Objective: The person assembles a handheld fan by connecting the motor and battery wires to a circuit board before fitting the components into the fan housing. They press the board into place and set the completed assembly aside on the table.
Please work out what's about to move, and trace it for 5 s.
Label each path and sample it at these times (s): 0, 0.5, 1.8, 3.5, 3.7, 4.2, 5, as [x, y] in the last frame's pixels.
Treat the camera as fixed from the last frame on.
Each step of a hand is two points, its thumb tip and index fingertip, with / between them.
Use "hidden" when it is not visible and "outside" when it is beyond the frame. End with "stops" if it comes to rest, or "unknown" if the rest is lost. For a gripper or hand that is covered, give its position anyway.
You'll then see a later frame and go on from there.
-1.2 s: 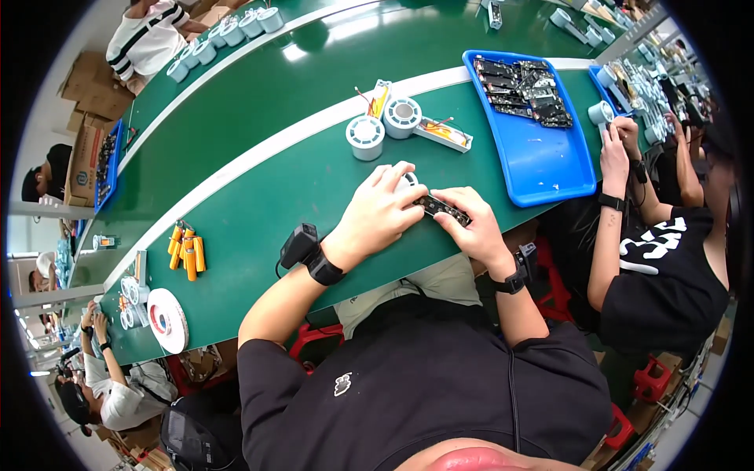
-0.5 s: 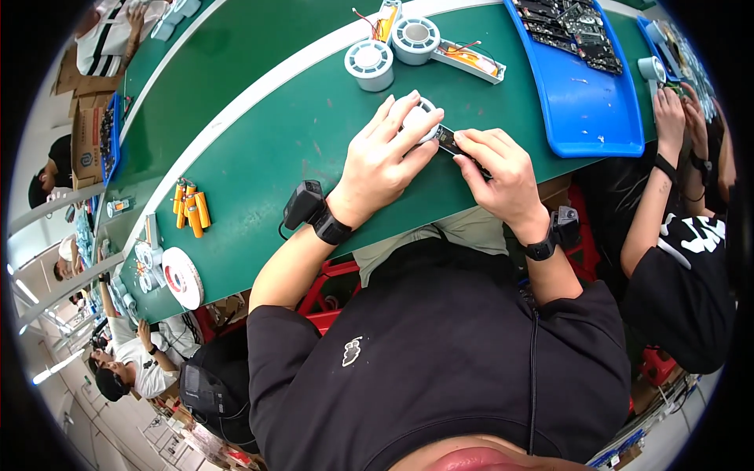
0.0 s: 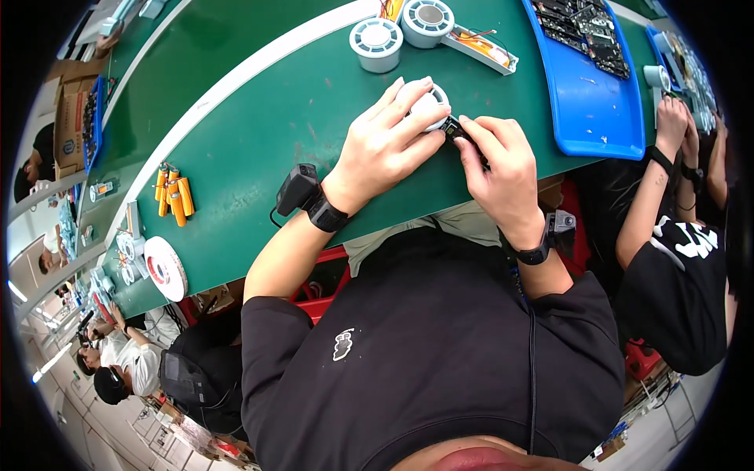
light blue handheld fan housing: [443, 119] [438, 125] [438, 126] outside stops
narrow black circuit board: [464, 139] [465, 145] [462, 145] outside stops
light blue handheld fan housing with orange battery: [379, 34] [379, 34] [379, 34] [326, 50] [318, 107] [430, 137] [427, 120]
narrow black circuit board: hidden hidden hidden hidden hidden [571, 42] [411, 165]
left hand: [428, 143]/[437, 131] [432, 142]/[443, 128] [435, 141]/[442, 130] [330, 77]/[315, 52] [297, 122]/[314, 97] [395, 137]/[449, 121] [413, 167]/[413, 136]
right hand: [461, 147]/[463, 116] [461, 149]/[462, 117] [486, 144]/[464, 119] [497, 141]/[489, 142] [495, 140]/[486, 141] [582, 51]/[583, 38] [464, 173]/[465, 144]

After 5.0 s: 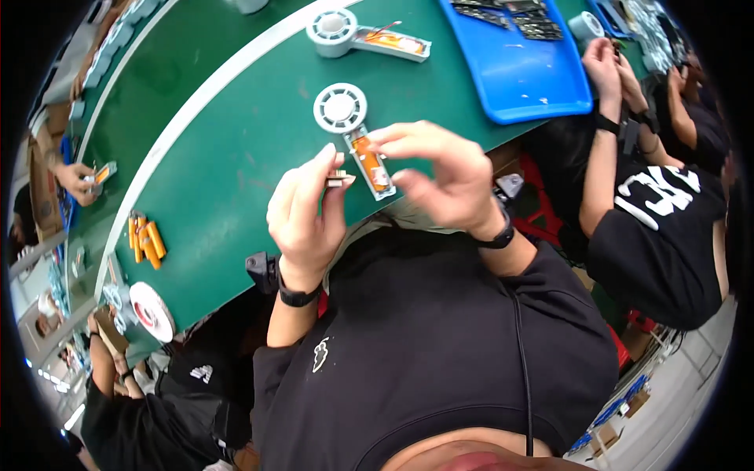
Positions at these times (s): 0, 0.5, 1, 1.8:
narrow black circuit board: [338, 179] [331, 172] [321, 170] [295, 168]
left hand: [343, 179]/[332, 151] [353, 166]/[345, 141] [339, 153]/[334, 145] [312, 157]/[303, 141]
right hand: [389, 176]/[381, 148] [363, 153]/[360, 144] [358, 157]/[354, 150] [362, 154]/[356, 143]

